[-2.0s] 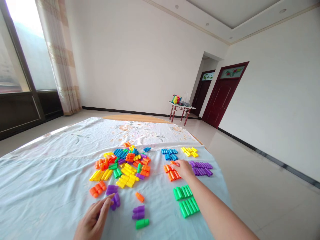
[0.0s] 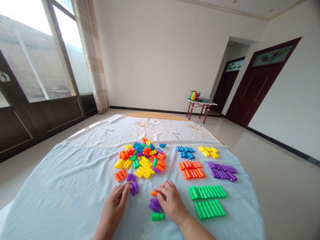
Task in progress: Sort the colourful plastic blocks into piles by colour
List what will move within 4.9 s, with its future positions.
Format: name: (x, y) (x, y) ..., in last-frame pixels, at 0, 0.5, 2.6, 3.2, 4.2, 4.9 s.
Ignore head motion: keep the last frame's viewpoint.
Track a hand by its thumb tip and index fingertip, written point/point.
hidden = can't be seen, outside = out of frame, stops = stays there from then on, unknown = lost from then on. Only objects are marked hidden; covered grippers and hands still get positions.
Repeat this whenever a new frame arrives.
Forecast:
purple two-peg block: (155, 205) (155, 206) (236, 177) (238, 179) stops
small purple block: hidden hidden hidden (155, 169) hidden (158, 186)
long yellow block: (140, 172) (140, 172) (140, 172) (140, 172) (141, 194) (140, 193)
yellow three-peg block: hidden hidden hidden (148, 172) (146, 183) (149, 184)
long purple block: (134, 188) (134, 188) (134, 188) (134, 188) hidden (132, 209)
left hand: (131, 188)/(133, 183) (131, 187)/(134, 183) (132, 187)/(130, 183) (130, 187)/(131, 182) (137, 193)/(141, 181) (134, 190)/(136, 180)
right hand: (159, 194)/(153, 191) (157, 201)/(155, 193) (237, 178)/(234, 176) (183, 165)/(178, 159) (145, 189)/(143, 176) (152, 189)/(149, 176)

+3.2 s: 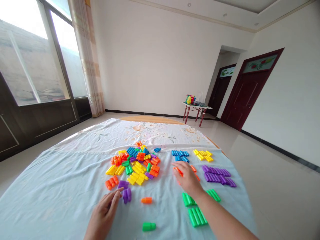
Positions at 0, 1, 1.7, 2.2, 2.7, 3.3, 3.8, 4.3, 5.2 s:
orange three-peg block: (154, 171) hidden (152, 171) (157, 177) (157, 177) (157, 177) (157, 177) (157, 177) (156, 181)
small purple block: (149, 175) hidden (151, 193) hidden hidden hidden (155, 191) stops
long yellow block: (133, 178) (134, 202) (132, 201) (129, 201) (127, 206) (130, 206) stops
yellow three-peg block: (142, 179) (138, 190) (142, 191) (141, 188) (142, 192) stops
long purple block: (127, 195) hidden (122, 219) (119, 224) stops
left hand: (121, 195)/(123, 190) (129, 202)/(133, 188) (125, 198)/(128, 187) (128, 202)/(129, 197) (127, 202)/(127, 199) (116, 199)/(117, 198) (121, 198)/(123, 190) stops
right hand: (176, 170)/(172, 164) (137, 196)/(136, 183) (144, 197)/(142, 182) (132, 208)/(129, 203) (132, 214)/(133, 212) (135, 209)/(136, 211) unknown

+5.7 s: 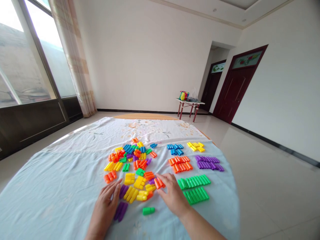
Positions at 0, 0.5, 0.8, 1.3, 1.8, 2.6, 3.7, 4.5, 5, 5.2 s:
orange three-peg block: (159, 183) (160, 196) (163, 188) (184, 160) (184, 163) (184, 159) stops
short orange block: (149, 176) (149, 176) (149, 176) (149, 176) (149, 176) (149, 176) (149, 173) (152, 171) (155, 166) (156, 167)
left hand: (121, 187)/(122, 180) (120, 188)/(121, 181) (120, 187)/(121, 180) (120, 188)/(121, 180) (121, 188)/(122, 180) (122, 189)/(124, 181) (107, 182)/(107, 180) stops
right hand: (161, 190)/(155, 174) (163, 204)/(156, 187) (166, 193)/(160, 179) (187, 168)/(179, 156) (185, 167)/(176, 157) (157, 189)/(149, 180) (149, 178)/(149, 171) (158, 173)/(150, 165) (155, 168)/(153, 163) (158, 165)/(155, 162)

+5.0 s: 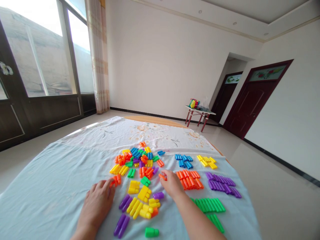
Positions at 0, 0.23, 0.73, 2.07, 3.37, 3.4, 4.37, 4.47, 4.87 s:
short orange block: (163, 177) (165, 178) (164, 181) (196, 171) (197, 176) (197, 176) hidden hidden hidden
wide yellow block: (134, 187) (134, 187) (134, 187) (134, 187) (134, 187) (134, 187) (135, 191) (143, 196) (156, 207)
right hand: (162, 179)/(160, 172) (167, 176)/(163, 172) (170, 184)/(161, 172) (199, 172)/(188, 161) (165, 206)/(156, 195) (165, 206)/(156, 195) (140, 192)/(134, 186) (148, 198)/(139, 195) (156, 211)/(151, 198)

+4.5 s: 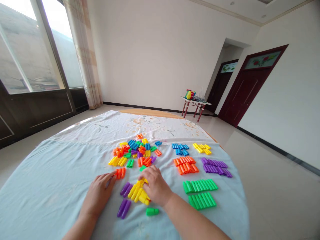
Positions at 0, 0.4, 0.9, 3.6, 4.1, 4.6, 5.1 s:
wide yellow block: (142, 183) (154, 191) (153, 193) (207, 151) stops
right hand: (146, 184)/(138, 182) (154, 194)/(149, 183) (157, 200)/(149, 186) (208, 150)/(209, 149) (208, 147)/(210, 146) (203, 146)/(198, 140) (158, 195)/(150, 188)

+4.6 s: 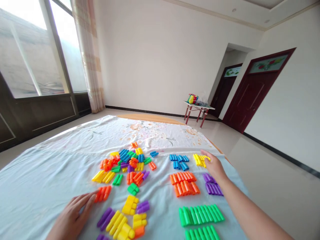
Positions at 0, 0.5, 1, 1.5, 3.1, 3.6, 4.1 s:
small purple block: (143, 207) (143, 207) (143, 207) (143, 207) (227, 181) (221, 177) hidden
right hand: (206, 160)/(200, 152) (144, 232)/(135, 221) outside/(132, 226) outside/(128, 231) (224, 181)/(224, 176) (217, 174)/(219, 172) (212, 172)/(208, 167)

